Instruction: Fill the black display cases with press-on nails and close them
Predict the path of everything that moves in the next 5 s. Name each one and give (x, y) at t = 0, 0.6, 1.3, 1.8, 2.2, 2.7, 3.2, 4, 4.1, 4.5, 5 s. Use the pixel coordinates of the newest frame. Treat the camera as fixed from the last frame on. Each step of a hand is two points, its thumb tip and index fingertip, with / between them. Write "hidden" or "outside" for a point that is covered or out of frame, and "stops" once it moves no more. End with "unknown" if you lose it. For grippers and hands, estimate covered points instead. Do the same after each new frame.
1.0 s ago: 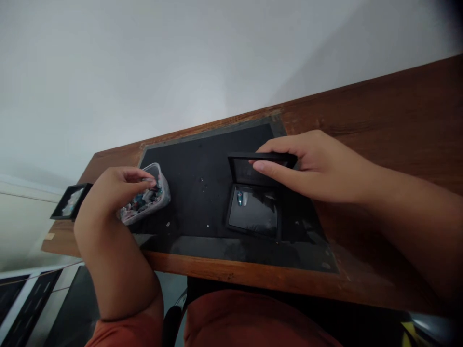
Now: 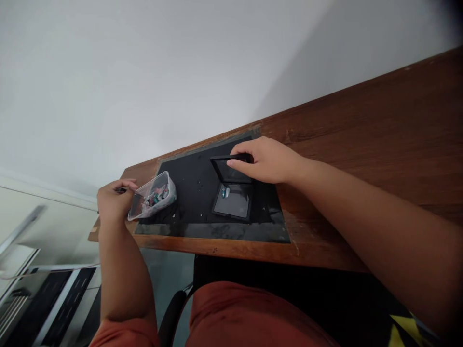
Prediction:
mauve press-on nail: (122, 190) (195, 184) (220, 191) (219, 193) (218, 195) (217, 197) (232, 205) (236, 213) (235, 209) (228, 193) (225, 189)
left hand: (138, 180)/(133, 178) (193, 178)/(197, 182) (222, 193)/(222, 195) (223, 197)/(219, 200) (224, 193)/(211, 196) (218, 189)/(218, 189) (229, 209)/(234, 206) (235, 200)/(236, 210) (236, 201)/(238, 208) (222, 186)/(224, 192) (213, 176)/(214, 168)
right hand: (229, 162)/(232, 165) (213, 186)/(207, 151) (210, 200)/(220, 192) (210, 201)/(220, 195) (208, 187)/(206, 187) (211, 186)/(212, 188) (214, 162)/(224, 173) (211, 183)/(221, 184) (210, 187)/(220, 185) (215, 183)/(213, 179) (225, 173)/(221, 176)

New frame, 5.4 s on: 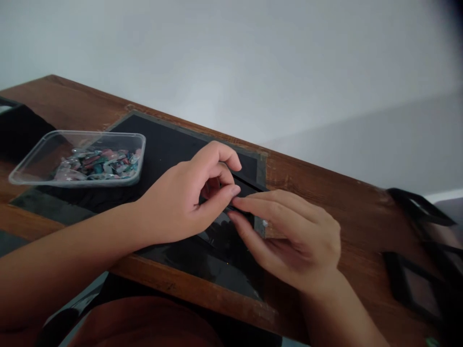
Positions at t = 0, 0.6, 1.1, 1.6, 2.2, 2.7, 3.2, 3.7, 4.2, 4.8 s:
mauve press-on nail: (227, 211) (229, 205) (226, 220) (226, 211) (230, 219) (228, 218) (228, 218) hidden hidden hidden
teal press-on nail: hidden hidden hidden hidden hidden hidden hidden (209, 210) (232, 227) (232, 230)
left hand: (228, 185)/(233, 174) (227, 200)/(246, 189) (205, 151)/(209, 148) unknown
right hand: (235, 210)/(230, 210) (234, 204)/(230, 211) (229, 212)/(222, 217) (227, 213)/(226, 205) (234, 229)/(227, 211) (236, 225)/(225, 213) (227, 223)/(228, 217) (205, 226)/(201, 207) (221, 261)/(230, 222) (217, 266)/(232, 229)

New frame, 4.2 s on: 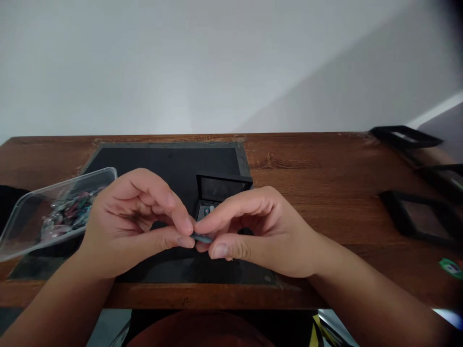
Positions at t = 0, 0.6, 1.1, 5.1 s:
teal press-on nail: (202, 238) (207, 239) hidden (226, 228)
left hand: (199, 240)/(176, 207) (213, 241)/(191, 226) (201, 230)/(193, 218) (113, 205)/(108, 197)
right hand: (204, 273)/(194, 237) (196, 282)/(207, 237) (193, 252)/(194, 235) (235, 227)/(230, 215)

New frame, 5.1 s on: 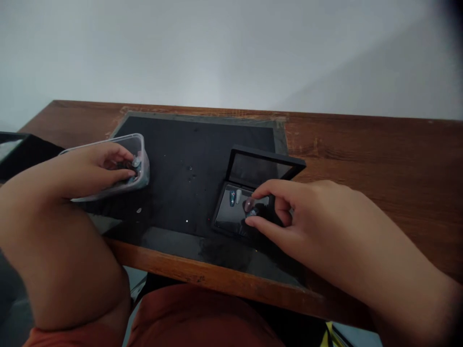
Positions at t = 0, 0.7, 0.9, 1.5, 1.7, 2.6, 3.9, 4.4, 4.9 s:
long pale gray press-on nail: hidden (130, 154) (141, 139) (227, 202) (230, 206) (237, 207) (229, 218) stops
left hand: (136, 173)/(132, 165) (133, 153)/(129, 157) (141, 142)/(141, 143) (230, 211)/(215, 221) (232, 211)/(218, 220) (267, 208)/(231, 203) (229, 210)/(220, 209) (225, 194)/(216, 186) unknown
right hand: (261, 215)/(256, 202) (258, 193)/(252, 182) (248, 197)/(244, 196) (243, 203)/(228, 202) (240, 203)/(232, 207) (231, 214)/(244, 217) (261, 184)/(266, 196) (251, 207)/(257, 205) (268, 208)/(254, 213)

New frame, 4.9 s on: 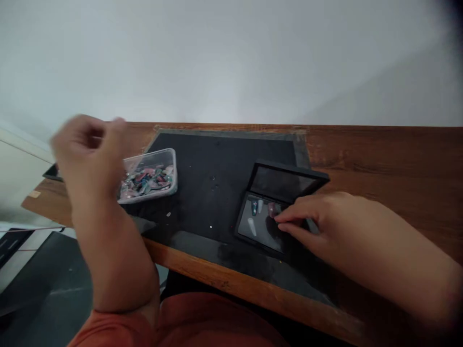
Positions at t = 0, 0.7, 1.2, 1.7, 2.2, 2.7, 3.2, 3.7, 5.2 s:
dark decorated press-on nail: hidden (161, 173) (191, 183) (258, 207) (262, 215) (266, 224) (292, 224) (289, 219) (289, 212)
translucent jeweled press-on nail: hidden hidden hidden hidden hidden hidden (243, 208) (241, 217) (252, 208)
right hand: (292, 220)/(277, 224) (284, 214)/(272, 209) (262, 212)/(255, 203) (259, 207)/(260, 209) (255, 214)/(261, 221) (267, 213)/(271, 230) (294, 220)/(308, 241) (294, 217)/(305, 232) (302, 210)/(286, 214)

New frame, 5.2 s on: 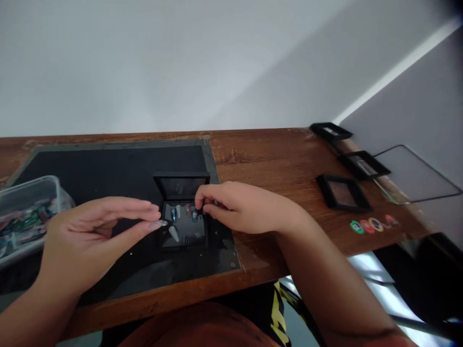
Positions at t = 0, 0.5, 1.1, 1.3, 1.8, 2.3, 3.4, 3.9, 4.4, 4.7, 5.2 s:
translucent jeweled press-on nail: (163, 223) (182, 235) (185, 235) (186, 236) (187, 233) (190, 227) (189, 232) (190, 230) (189, 233) (186, 235) (189, 236)
left hand: (155, 218)/(151, 209) (173, 225)/(185, 237) (174, 226)/(185, 237) (176, 224)/(187, 236) (177, 225)/(188, 237) (182, 227)/(186, 224) (182, 229)/(176, 223) (184, 232)/(177, 227) (183, 233)/(172, 230) (182, 233)/(173, 232) (180, 234)/(179, 234)
right hand: (207, 207)/(200, 214) (206, 210)/(196, 214) (207, 207)/(200, 206) (207, 209)/(202, 207) (205, 209)/(203, 209) (205, 210)/(205, 208) (206, 214)/(197, 210) (197, 226)/(191, 235) (193, 232)/(196, 236) (189, 229)/(208, 241) (197, 228)/(188, 233)

